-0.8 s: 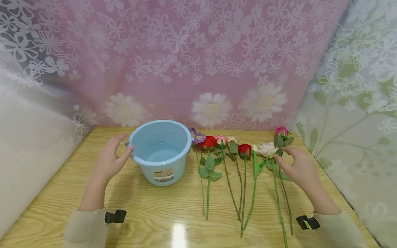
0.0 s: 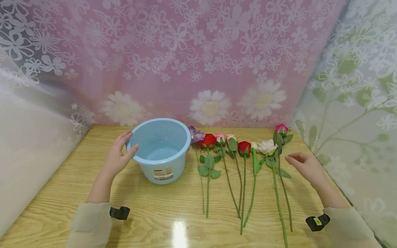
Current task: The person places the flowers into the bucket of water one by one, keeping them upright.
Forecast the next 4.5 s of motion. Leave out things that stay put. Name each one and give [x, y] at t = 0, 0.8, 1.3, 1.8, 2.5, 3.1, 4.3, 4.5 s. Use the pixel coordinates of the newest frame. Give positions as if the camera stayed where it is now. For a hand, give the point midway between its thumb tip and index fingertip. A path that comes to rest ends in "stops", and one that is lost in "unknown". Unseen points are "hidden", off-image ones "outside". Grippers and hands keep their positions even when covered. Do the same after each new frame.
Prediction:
hot pink rose: [279, 165] [279, 165] [279, 165] [279, 165] [279, 165] [284, 165] [287, 143] [285, 142]
right hand: [290, 156] [288, 167] [284, 174] [282, 176] [282, 177] [287, 174] [288, 164] [288, 160]

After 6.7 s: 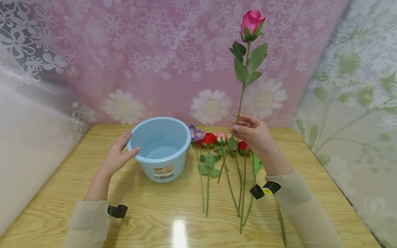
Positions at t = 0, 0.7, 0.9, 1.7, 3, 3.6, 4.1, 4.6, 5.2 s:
hot pink rose: [242, 96] [228, 63] [229, 51] [205, 68] [170, 103] [171, 106] [175, 109] [183, 110] [183, 110]
right hand: [239, 121] [222, 92] [220, 82] [197, 96] [174, 131] [173, 131] [175, 127] [188, 125] [211, 127]

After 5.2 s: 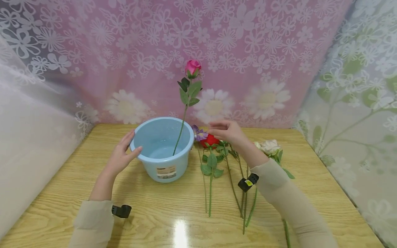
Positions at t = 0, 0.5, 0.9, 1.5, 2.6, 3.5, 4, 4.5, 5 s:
white rose: [277, 161] [277, 161] [277, 161] [277, 161] [277, 161] [277, 161] [278, 182] [280, 182] [283, 175]
right hand: [214, 127] [237, 134] [259, 143] [286, 156] [287, 173] [280, 176] [279, 178] [281, 176] [287, 168]

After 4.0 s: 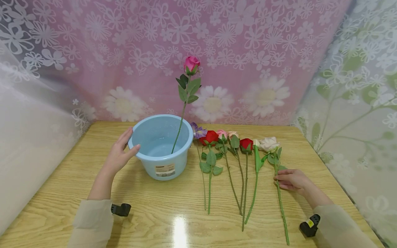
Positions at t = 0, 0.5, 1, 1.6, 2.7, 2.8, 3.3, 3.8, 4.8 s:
white rose: [277, 180] [279, 180] [283, 173] [287, 167] [272, 148] [268, 145] [249, 129] [238, 117] [231, 81]
right hand: [278, 175] [280, 174] [286, 166] [291, 159] [276, 141] [272, 139] [251, 130] [240, 118] [230, 82]

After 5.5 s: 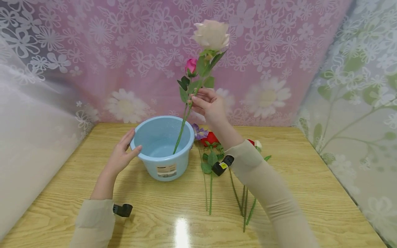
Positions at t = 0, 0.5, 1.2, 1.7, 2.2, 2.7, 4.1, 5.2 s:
white rose: [198, 88] [176, 104] [160, 115] [161, 117] [163, 114] [158, 119] stops
right hand: [197, 95] [178, 113] [166, 125] [167, 127] [169, 126] [177, 124] [226, 138] [271, 160]

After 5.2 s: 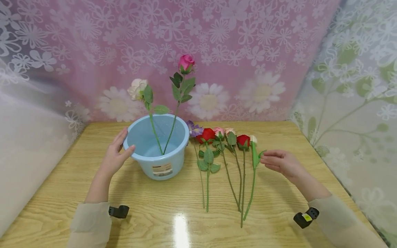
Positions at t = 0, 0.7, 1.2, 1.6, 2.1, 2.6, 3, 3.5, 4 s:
white tulip: [254, 174] [254, 174] [254, 174] [254, 174] [256, 174] [265, 166] [263, 156] [254, 149] [243, 143]
right hand: [266, 155] [264, 171] [260, 173] [258, 173] [260, 172] [267, 165] [268, 157] [260, 153] [249, 145]

